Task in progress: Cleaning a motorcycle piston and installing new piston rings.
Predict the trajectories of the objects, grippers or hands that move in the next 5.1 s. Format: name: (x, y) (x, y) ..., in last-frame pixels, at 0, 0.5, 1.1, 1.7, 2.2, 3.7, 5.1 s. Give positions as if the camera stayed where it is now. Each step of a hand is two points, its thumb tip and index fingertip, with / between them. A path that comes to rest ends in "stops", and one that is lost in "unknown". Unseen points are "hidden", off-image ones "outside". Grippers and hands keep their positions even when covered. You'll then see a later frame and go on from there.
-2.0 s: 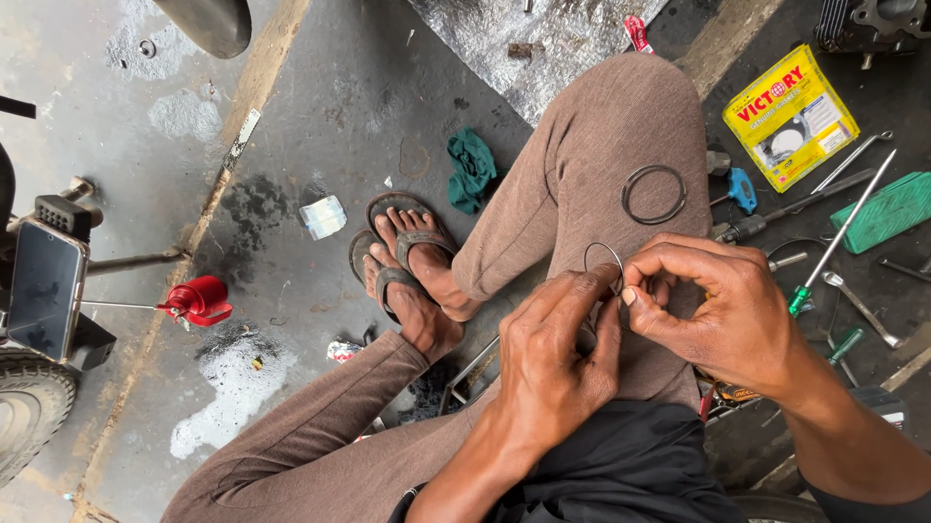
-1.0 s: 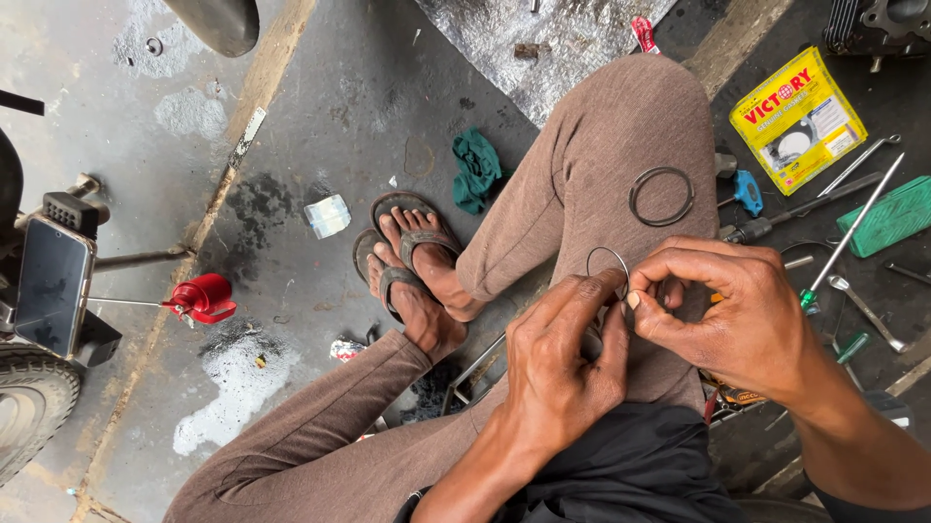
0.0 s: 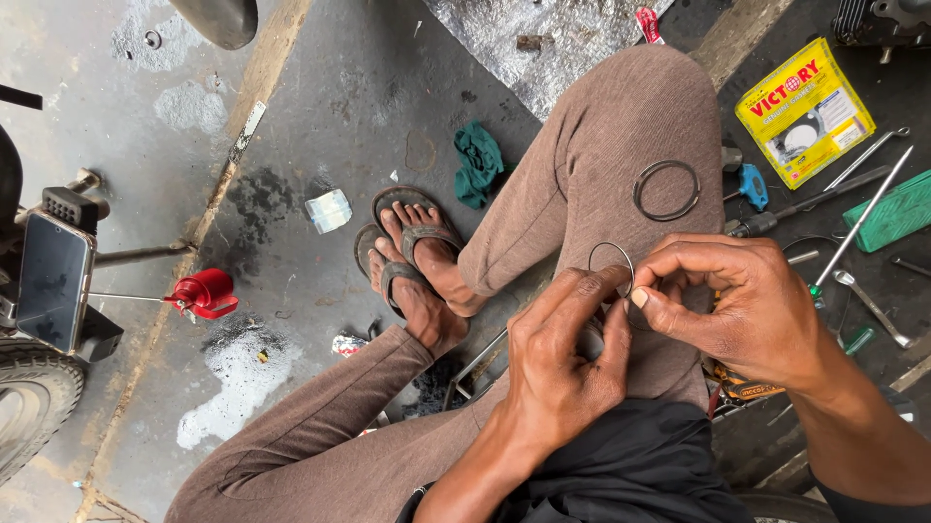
silver piston: (589, 338) (592, 341) (577, 327) (574, 314) (558, 326) (477, 297) (491, 302)
thin steel piston ring: (611, 269) (611, 271) (594, 276) (597, 273) (600, 282) (541, 211) (529, 223)
dark piston ring: (611, 269) (611, 271) (594, 276) (606, 273) (670, 280) hidden hidden
left hand: (623, 305)/(623, 271) (625, 307)/(624, 271) (615, 296)/(609, 283) (620, 286)/(614, 283) (599, 304)/(599, 301) (505, 317)/(472, 253) (528, 326)/(483, 272)
right hand: (643, 306)/(641, 287) (644, 304)/(641, 285) (629, 299)/(637, 284) (639, 295)/(647, 280) (707, 302)/(710, 290) (567, 219)/(548, 180) (560, 220)/(559, 210)

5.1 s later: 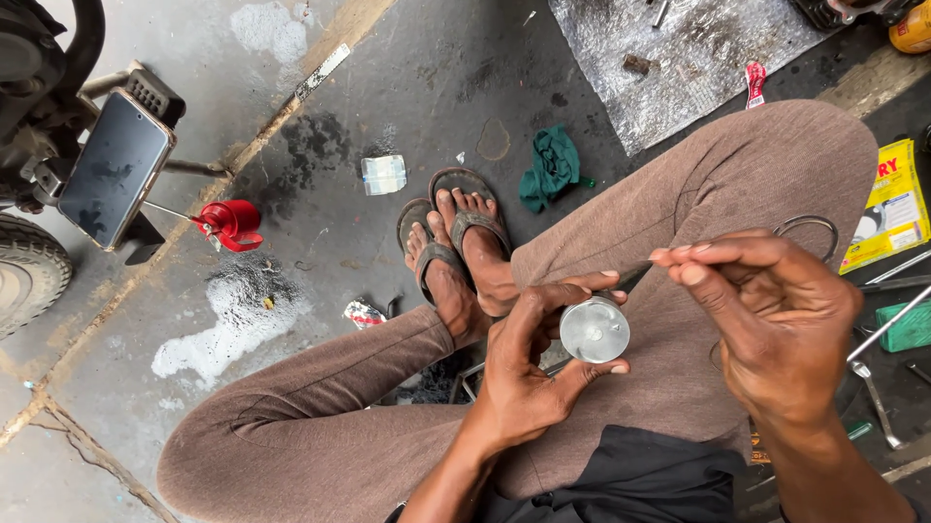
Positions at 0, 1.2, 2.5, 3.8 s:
silver piston: (594, 331) (585, 339) (603, 338) (616, 362)
thin steel piston ring: (650, 264) (659, 260) (625, 289) (673, 252)
left hand: (626, 366)/(597, 299) (586, 392)/(590, 308) (634, 388)/(597, 302) (616, 388)/(601, 317)
right hand: (683, 272)/(692, 263) (692, 272)/(700, 262) (656, 314)/(665, 308) (706, 263)/(724, 248)

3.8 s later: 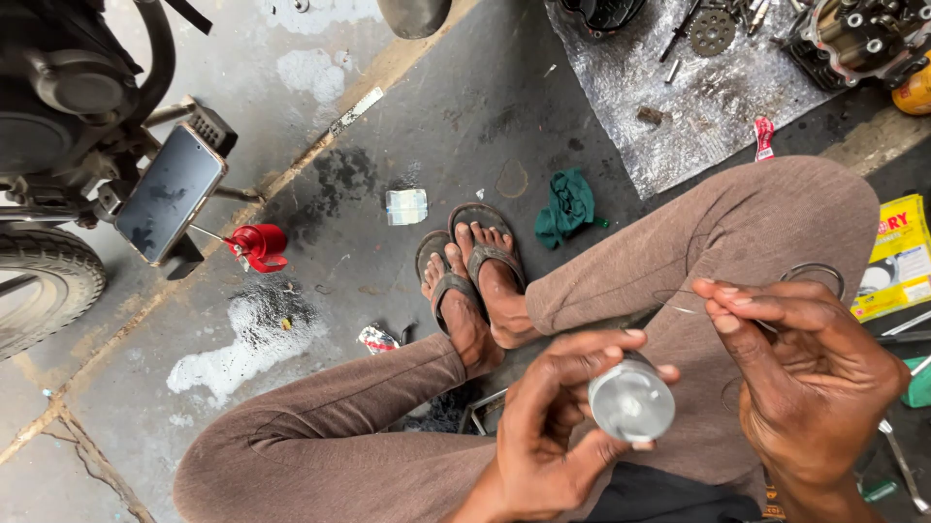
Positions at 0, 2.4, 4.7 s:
silver piston: (631, 402) (678, 462) (648, 443)
left hand: (630, 428)/(618, 358) (656, 433)/(620, 369) (603, 446)/(593, 439)
right hand: (719, 313)/(735, 300) (841, 474)/(830, 446) (687, 484)/(700, 456)

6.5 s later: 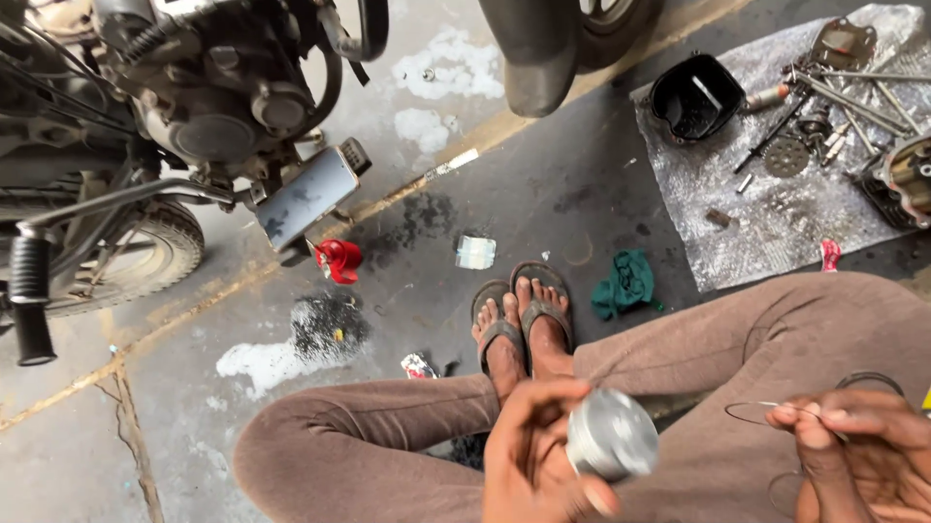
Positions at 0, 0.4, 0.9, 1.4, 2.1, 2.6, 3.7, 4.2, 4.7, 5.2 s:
silver piston: (612, 436) (647, 434) (607, 439) (574, 443) (602, 480) hidden (614, 468) (620, 451) (628, 433) (664, 359)
thin steel piston ring: (759, 414) (759, 402) (761, 391) (744, 397) (757, 385) (771, 380) (763, 383) (760, 385) (756, 386) (688, 334)
left hand: outside/(587, 453) (605, 445)/(648, 411) (594, 468)/(637, 446) (513, 433)/(599, 417) (531, 453)/(627, 461) (522, 451)/(615, 449) (543, 434)/(634, 440) unknown
right hand: (818, 420)/(836, 434) (802, 402)/(824, 416) (800, 390)/(817, 404) (779, 394)/(798, 406) (799, 392)/(809, 403) (824, 392)/(828, 395) (804, 392)/(816, 402) unknown

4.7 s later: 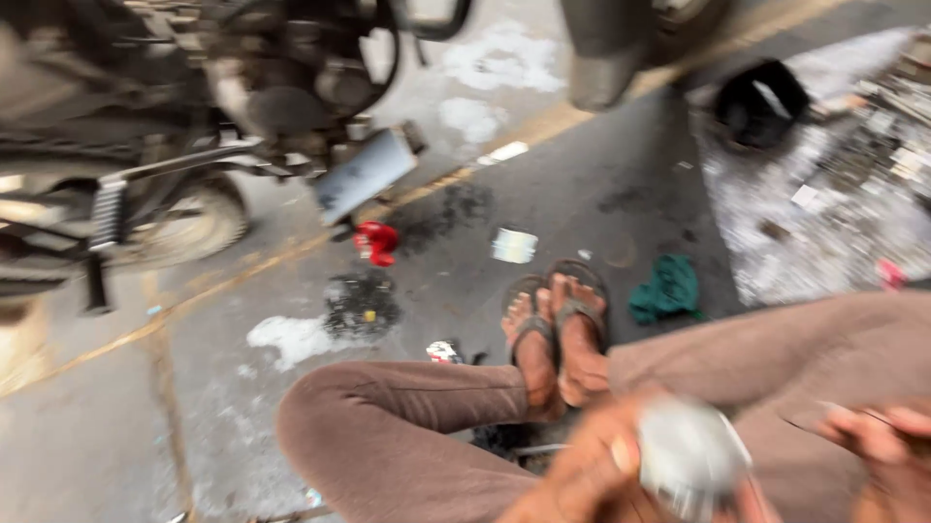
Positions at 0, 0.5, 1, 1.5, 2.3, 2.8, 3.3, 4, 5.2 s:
silver piston: (689, 455) (729, 382) (741, 362) (741, 347) (742, 353) (737, 353) (740, 367) (729, 369) (740, 373)
thin steel piston ring: (815, 420) (763, 358) (764, 359) (764, 347) (767, 360) (756, 364) (746, 386) (734, 388) (753, 383)
left hand: (634, 479)/(653, 438) (759, 427)/(716, 350) (763, 401)/(727, 334) (757, 382)/(742, 314) (739, 378)/(748, 324) (726, 366)/(753, 324) (724, 374)/(757, 343) (706, 368)/(741, 349) (719, 399)/(752, 354)
right hand: (885, 411)/(901, 411) (793, 396)/(813, 393) (789, 401)/(789, 380) (778, 380)/(796, 374) (780, 351)/(786, 337) (782, 361)/(790, 344) (780, 379)/(789, 376) (776, 410)/(785, 385) (738, 439)/(784, 377)

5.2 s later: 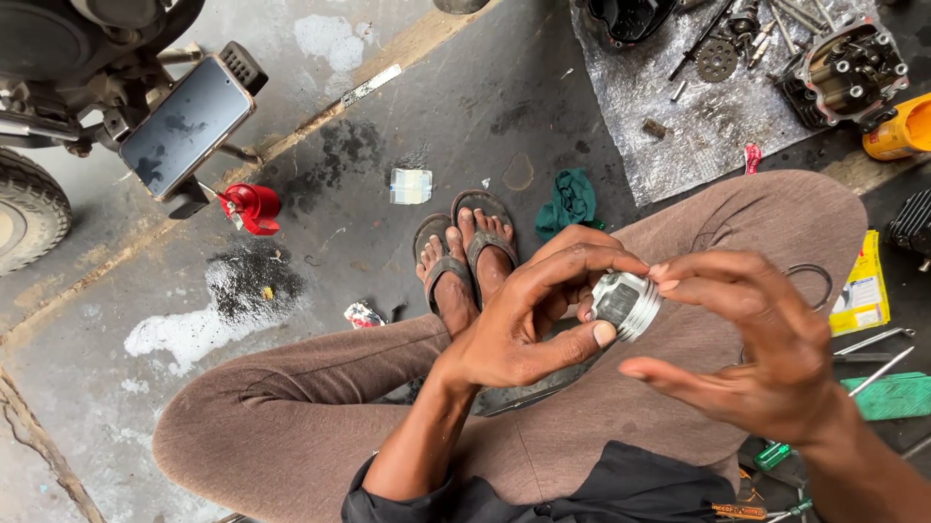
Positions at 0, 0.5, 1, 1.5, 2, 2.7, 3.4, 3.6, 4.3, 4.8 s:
silver piston: (624, 304) (633, 311) (636, 315) (640, 314) (648, 316) (652, 312) (629, 297) (627, 292) (672, 359) (709, 374)
thin steel piston ring: (639, 309) (651, 316) (654, 320) (655, 317) (661, 317) (665, 314) (638, 298) (631, 293) (677, 358) (715, 372)
thin steel piston ring: (739, 389) (739, 389) (739, 389) (739, 389) (739, 389) (739, 389) (739, 389) (739, 389) (738, 423) (718, 424)
left hand: (608, 337)/(633, 279) (626, 348)/(637, 287) (630, 353)/(637, 285) (637, 354)/(640, 284) (644, 350)/(640, 298) (643, 348)/(642, 300) (622, 329)/(622, 263) (619, 321)/(621, 263) (660, 373)/(668, 325) (695, 382)/(695, 329)
right hand: (632, 369)/(666, 297) (630, 359)/(660, 292) (637, 355)/(659, 300) (662, 356)/(658, 295) (663, 358)/(658, 290) (665, 353)/(659, 286) (824, 346)/(852, 313) (821, 410)/(822, 393) (741, 452)/(746, 445) (751, 436)/(731, 424)

